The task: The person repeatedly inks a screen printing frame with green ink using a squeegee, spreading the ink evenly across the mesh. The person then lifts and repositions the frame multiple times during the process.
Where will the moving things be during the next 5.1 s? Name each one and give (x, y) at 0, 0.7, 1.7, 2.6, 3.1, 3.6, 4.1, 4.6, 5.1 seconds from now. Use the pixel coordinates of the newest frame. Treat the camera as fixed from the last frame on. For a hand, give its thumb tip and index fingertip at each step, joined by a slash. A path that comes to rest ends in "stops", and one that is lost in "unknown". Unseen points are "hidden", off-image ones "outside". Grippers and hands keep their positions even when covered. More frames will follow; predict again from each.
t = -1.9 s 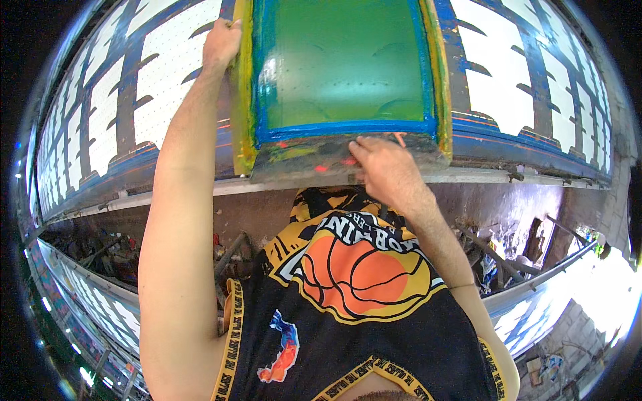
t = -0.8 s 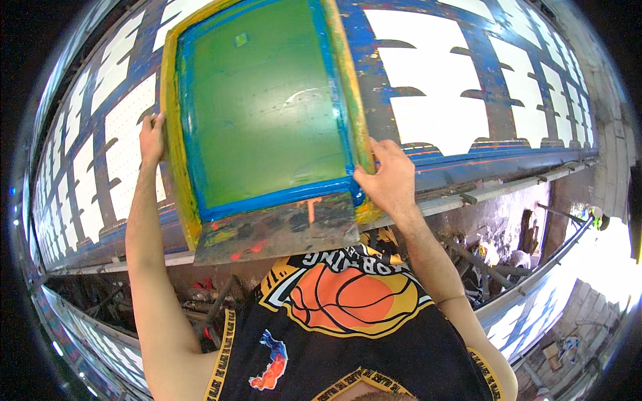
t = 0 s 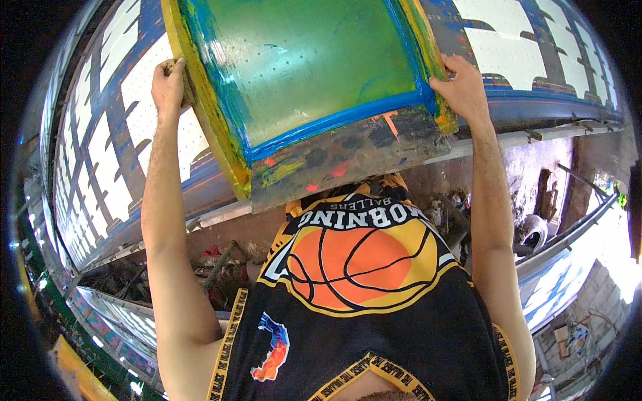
yellow screen printing frame with green mesh: (306, 55) (323, 47) (321, 52) (322, 44) (311, 33) (313, 38) (321, 38) (324, 38) (316, 35)
paint-stained flat squeegee: (343, 155) (343, 155) (360, 137) (343, 26) outside outside (357, 92) (359, 111) (345, 149)
left hand: (181, 59)/(171, 63) (195, 53)/(185, 57) (211, 41)/(200, 45) (199, 42)/(203, 51) (194, 50)/(201, 63) (195, 49)/(199, 59) (199, 39)/(201, 47) (211, 39)/(203, 45) (202, 47)/(194, 55)
right hand: (431, 78)/(434, 55) (434, 79)/(447, 63) (394, 144)/(364, 125) (342, 23)/(330, 16) outside outside (362, 96)/(353, 89) (378, 123)/(361, 113) (412, 129)/(401, 97)

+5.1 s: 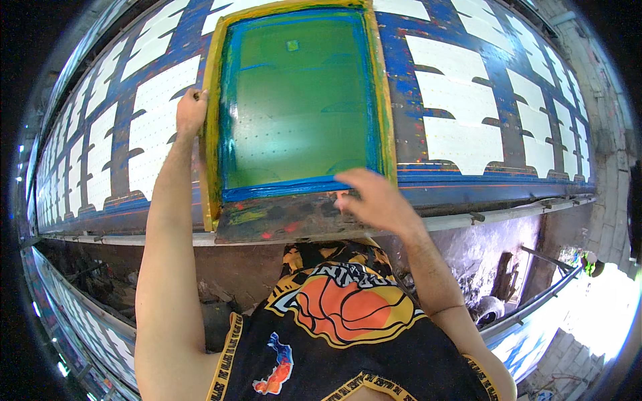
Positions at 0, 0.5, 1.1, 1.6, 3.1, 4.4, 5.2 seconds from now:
yellow screen printing frame with green mesh: (296, 108) (299, 106) (324, 103) (445, 121) (444, 127) (450, 111) (441, 113)
paint-stained flat squeegee: (296, 216) (297, 224) (297, 224) (297, 224) (441, 199) (447, 89) (436, 43)
left hand: (206, 90)/(198, 94) (203, 94)/(196, 97) (206, 81)/(198, 84) (347, 51)/(321, 51) (375, 63)/(361, 65) (378, 66)/(368, 76) (372, 68)/(361, 78)
right hand: (342, 206)/(340, 177) (379, 166)/(388, 143) (407, 161)/(418, 140) (501, 158)/(504, 143) (478, 206)/(470, 185) (466, 94)/(455, 84) (449, 49)/(446, 42)

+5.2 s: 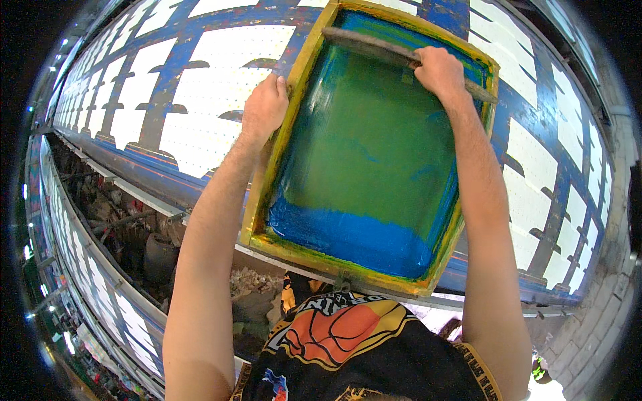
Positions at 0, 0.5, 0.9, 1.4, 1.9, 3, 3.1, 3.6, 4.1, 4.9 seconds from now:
yellow screen printing frame with green mesh: (369, 145) (372, 143) (374, 151) (375, 156) (381, 144) (425, 158) (469, 176) (524, 215) (516, 217) (499, 205)
paint-stained flat squeegee: (411, 58) (414, 53) (388, 160) (367, 231) (341, 255) (475, 292) (475, 292) (475, 292) (475, 292) (481, 283)
left hand: (282, 77)/(276, 86) (282, 77)/(276, 85) (286, 72)/(277, 74) (289, 71)/(279, 70) (294, 72)/(277, 63) (288, 64)/(283, 63) (342, 60)/(330, 56) (479, 138)/(466, 125) (468, 142)/(455, 127) (473, 133)/(460, 128)
right hand: (418, 67)/(419, 58) (419, 60)/(423, 55) (399, 175)/(395, 161) (370, 258)/(366, 238) (347, 288)/(351, 264) (468, 273)/(483, 255) (500, 273)/(510, 259) (527, 280)/(536, 268) (523, 280)/(533, 268) (500, 299)/(498, 286)

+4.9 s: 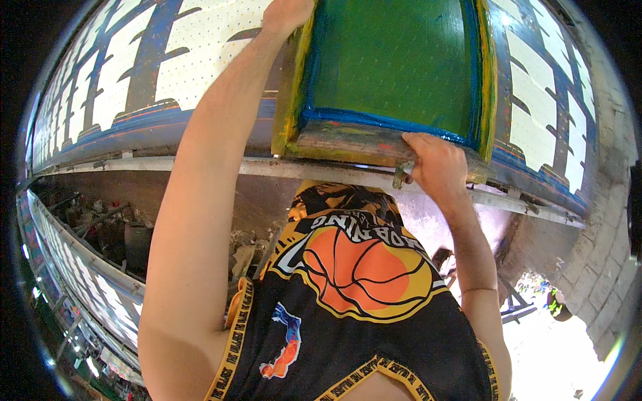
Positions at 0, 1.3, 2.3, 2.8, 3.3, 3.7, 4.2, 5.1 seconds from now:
yellow screen printing frame with green mesh: (393, 55) (391, 47) (390, 51) (388, 68) (392, 62) (393, 63) (381, 51) (422, 42)
paint-stained flat squeegee: (389, 145) outside outside (407, 12) (388, 138) (393, 146) (413, 161) (413, 161)
left hand: outside outside/(290, 2) outside/(284, 5) outside outside outside outside outside
right hand: (421, 157)/(408, 136) outside outside (419, 16)/(422, 12) (417, 147)/(405, 128) (413, 161)/(404, 141) (468, 162)/(475, 141) (495, 147)/(508, 128)

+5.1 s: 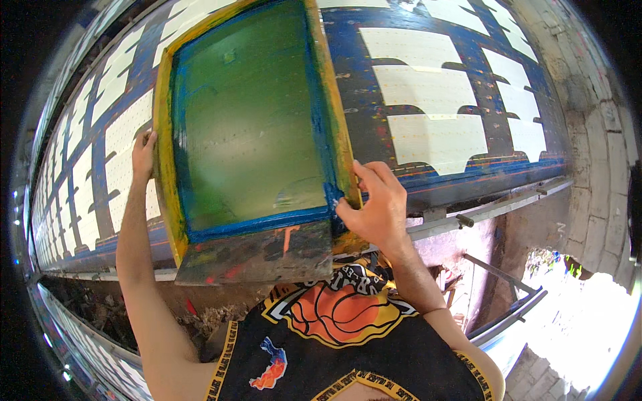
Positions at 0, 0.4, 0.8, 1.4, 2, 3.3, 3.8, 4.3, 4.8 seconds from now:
yellow screen printing frame with green mesh: (251, 122) (362, 99) (435, 103) (433, 109) (407, 115) (420, 117) (412, 110) (414, 114) (414, 120)
paint-stained flat squeegee: (257, 254) (257, 254) (257, 254) (257, 254) (434, 200) (434, 115) (395, 16) (389, 9) (431, 138)
left hand: (154, 131)/(152, 131) (211, 75)/(202, 79) (320, 62)/(300, 63) (320, 74)/(301, 74) (317, 63)/(303, 68) (331, 67)/(318, 73) (328, 71)/(318, 78) (328, 72)/(317, 79) (325, 65)/(309, 70)
right hand: (347, 197)/(359, 164) (463, 165)/(469, 139) (500, 164)/(504, 144) (497, 168)/(501, 150) (470, 209)/(461, 194) (455, 122)/(443, 110) (407, 20)/(405, 16) (402, 10)/(400, 7) (454, 138)/(446, 132)

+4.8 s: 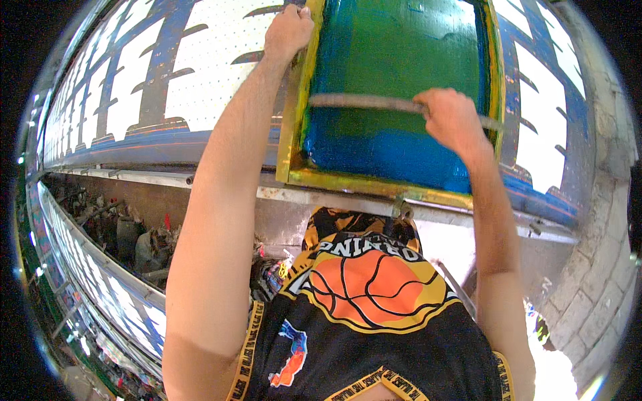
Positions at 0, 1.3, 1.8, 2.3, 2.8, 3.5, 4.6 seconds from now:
yellow screen printing frame with green mesh: (399, 85) (390, 68) (415, 66) (446, 70) (545, 127) (542, 136) (526, 136)
paint-stained flat squeegee: (406, 106) (381, 188) (381, 188) (381, 188) (381, 188) (381, 188) (509, 199)
left hand: (304, 9)/(294, 14) (295, 13)/(281, 16) (292, 16)/(280, 19) (297, 0)/(286, 6) (484, 47)/(462, 38) (488, 60)/(469, 51) (495, 55)/(480, 57)
right hand: (430, 111)/(423, 102) (495, 173)/(501, 160) (481, 171)/(490, 154) (518, 175)/(529, 157) (563, 198)/(568, 186) (558, 203)/(563, 191) (545, 217)/(544, 204)

